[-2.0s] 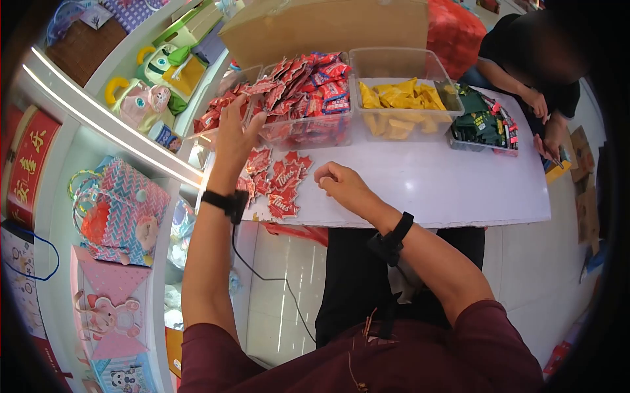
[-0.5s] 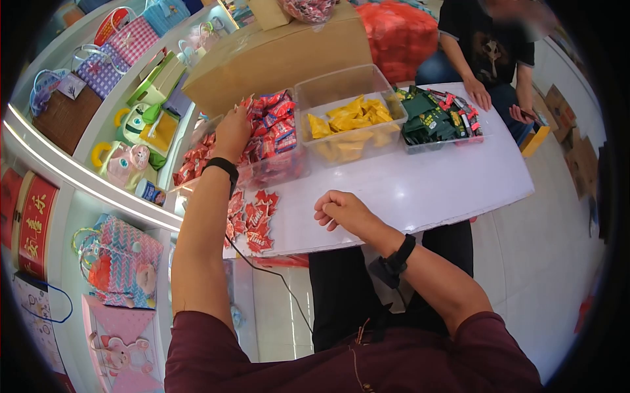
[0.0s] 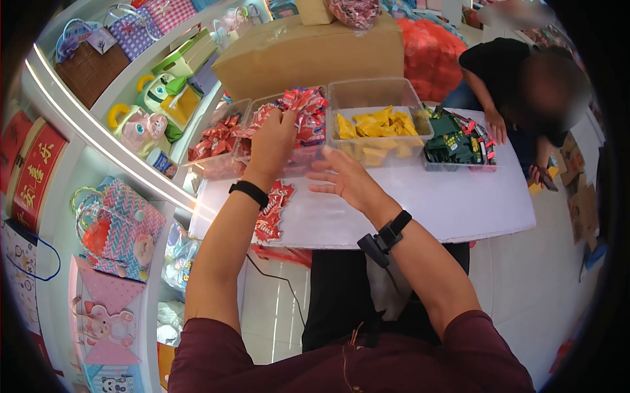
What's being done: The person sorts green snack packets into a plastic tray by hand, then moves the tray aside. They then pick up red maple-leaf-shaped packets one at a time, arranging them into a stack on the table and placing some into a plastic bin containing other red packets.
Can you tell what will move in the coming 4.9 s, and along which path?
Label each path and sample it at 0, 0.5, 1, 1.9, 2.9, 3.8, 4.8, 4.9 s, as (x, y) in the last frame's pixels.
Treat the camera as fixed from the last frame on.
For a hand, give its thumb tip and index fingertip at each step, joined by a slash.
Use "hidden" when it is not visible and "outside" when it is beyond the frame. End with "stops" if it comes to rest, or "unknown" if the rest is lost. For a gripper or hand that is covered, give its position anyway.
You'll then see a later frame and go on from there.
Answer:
bunch of red maple-leaf Tims packets: (264, 118) (356, 191) (363, 200) (362, 205) (362, 205) (362, 207) (351, 210) (334, 216)
left hand: (292, 125)/(290, 120) (334, 212)/(342, 201) (315, 208)/(316, 191) (237, 219)/(223, 207) (243, 197)/(231, 190) (260, 229)/(248, 211) (293, 206)/(283, 193) (310, 207)/(311, 207)
right hand: (331, 145)/(320, 153) (372, 168)/(344, 174) (368, 187)/(362, 180) (368, 191)/(364, 181) (365, 191)/(362, 183) (366, 192)/(364, 182) (353, 194)/(351, 191) (334, 199)/(333, 196)

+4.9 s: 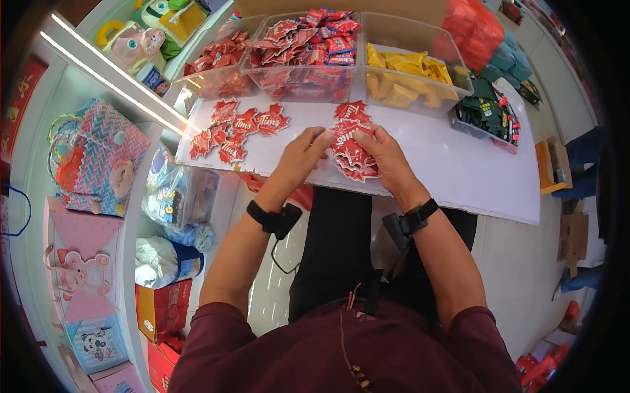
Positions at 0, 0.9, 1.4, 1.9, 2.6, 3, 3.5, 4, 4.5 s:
red maple-leaf Tims packet: (351, 112) (351, 112) (351, 112) (351, 112) (351, 112) (348, 116) (326, 140) (233, 108) hidden
bunch of red maple-leaf Tims packets: (353, 151) (324, 152) (311, 162) (329, 162) (269, 140) (232, 114) hidden hidden hidden
left hand: (328, 135)/(326, 137) (215, 115)/(223, 121) (286, 139)/(287, 150) (228, 116)/(233, 118) (258, 131)/(260, 142) (226, 121)/(220, 119) (327, 132)/(328, 138) (235, 106)/(219, 101) (286, 61)/(285, 32)
right hand: (359, 131)/(354, 128) (328, 142)/(327, 132) (311, 146)/(308, 135) (336, 149)/(329, 133) (353, 136)/(349, 120) (358, 132)/(352, 111) (336, 152)/(333, 136) (339, 148)/(339, 133) (352, 147)/(351, 133)

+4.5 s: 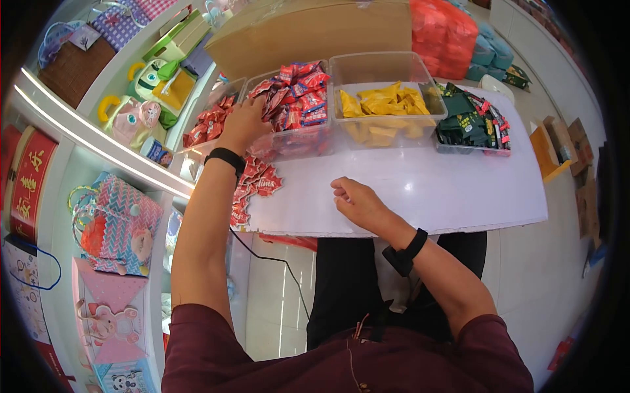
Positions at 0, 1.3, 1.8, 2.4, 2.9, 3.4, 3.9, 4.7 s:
red maple-leaf Tims packet: hidden (305, 127) (344, 180) (354, 161) (264, 194) hidden hidden hidden
red maple-leaf Tims packet: hidden (307, 162) (327, 224) (360, 214) (353, 209) (316, 214) (255, 185) (259, 187)
red maple-leaf Tims packet: hidden hidden hidden hidden hidden (335, 200) (335, 204) (300, 204)
left hand: (268, 126)/(262, 98) (288, 155)/(296, 157) (316, 191)/(325, 192) (355, 179)/(348, 158) (266, 196)/(261, 194) (289, 207)/(290, 205) (245, 187)/(248, 189) (290, 201)/(293, 209)
right hand: (337, 199)/(335, 185) (333, 172)/(328, 159) (327, 207)/(324, 205) (368, 194)/(362, 197) (366, 190)/(358, 193) (330, 203)/(328, 196) (343, 198)/(338, 195) (332, 204)/(328, 202)

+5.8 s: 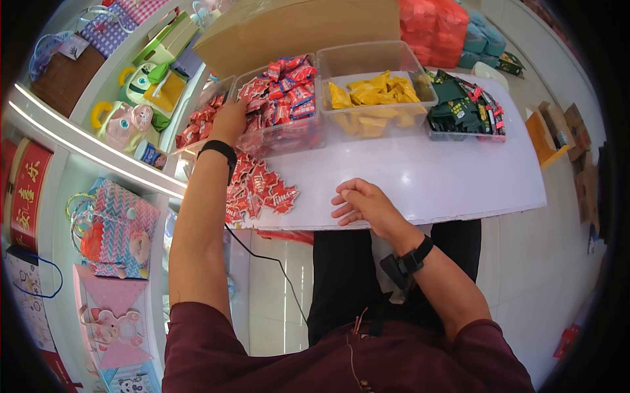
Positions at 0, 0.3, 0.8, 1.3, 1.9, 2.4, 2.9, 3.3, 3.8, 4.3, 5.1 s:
red maple-leaf Tims packet: hidden hidden (310, 180) (337, 197) (292, 187) (283, 201) stops
left hand: (242, 115)/(244, 105) (225, 107)/(231, 99) (293, 172)/(299, 158) (260, 178)/(273, 183) (279, 191)/(283, 197) (247, 113)/(241, 98) (261, 117)/(257, 111) (264, 112)/(261, 108) (252, 122)/(256, 115) (256, 128)/(260, 121) (246, 132)/(252, 133)
right hand: (345, 191)/(338, 193) (344, 189)/(337, 190) (324, 185)/(316, 187) (344, 194)/(339, 197) (333, 198)/(329, 203) (337, 197)/(331, 202) (359, 192)/(351, 197) (352, 197)/(345, 202) (351, 201)/(343, 205) (353, 201)/(346, 206) (297, 172)/(301, 157)

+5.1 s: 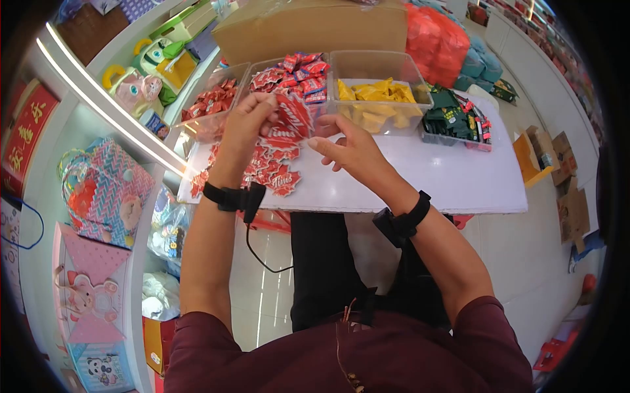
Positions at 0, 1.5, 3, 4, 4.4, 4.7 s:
red maple-leaf Tims packet: (292, 117) (282, 150) (277, 150) hidden hidden hidden
red maple-leaf Tims packet: (281, 135) (252, 160) (252, 161) hidden hidden hidden
red maple-leaf Tims packet: hidden hidden (274, 88) (272, 152) (269, 151) (277, 150)
left hand: (272, 100)/(275, 103) (250, 166)/(254, 163) (252, 226)/(255, 228) (230, 175)/(236, 184) (236, 168)/(230, 169) (264, 191)/(250, 189)
right hand: (316, 136)/(318, 128) (295, 146)/(293, 137) (272, 76)/(276, 77) (280, 145)/(280, 143) (282, 156)/(277, 141) (277, 199)/(270, 184)

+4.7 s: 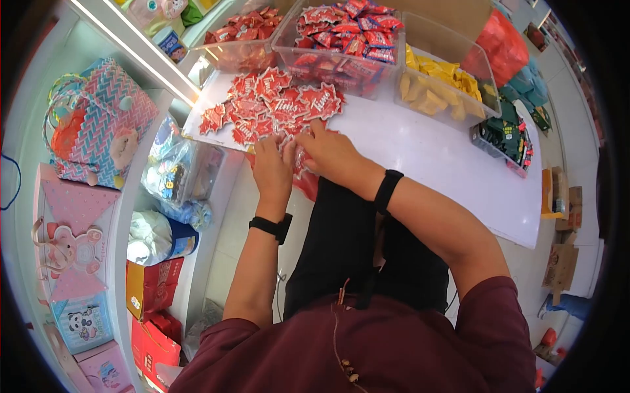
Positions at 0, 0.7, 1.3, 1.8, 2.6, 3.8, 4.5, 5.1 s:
red maple-leaf Tims packet: (321, 101) (328, 99) (341, 90) (341, 90) hidden hidden hidden hidden
red maple-leaf Tims packet: hidden hidden (329, 15) outside (341, 109) (352, 90) hidden hidden
red maple-leaf Tims packet: hidden hidden hidden hidden hidden (326, 17) (371, 103) (362, 109)
left hand: (292, 144)/(277, 138) (285, 83)/(279, 81) (320, 24)/(326, 7) outside/(312, 0) (317, 30)/(325, 31) (324, 28)/(314, 24) (373, 96)/(366, 94) (320, 114)/(318, 116)
right hand: (307, 159)/(303, 139) (344, 91)/(342, 87) (384, 63)/(380, 50) (385, 52)/(388, 39) (361, 118)/(363, 106) (377, 111)/(370, 102) (386, 109)/(372, 111) (372, 113)/(367, 119)

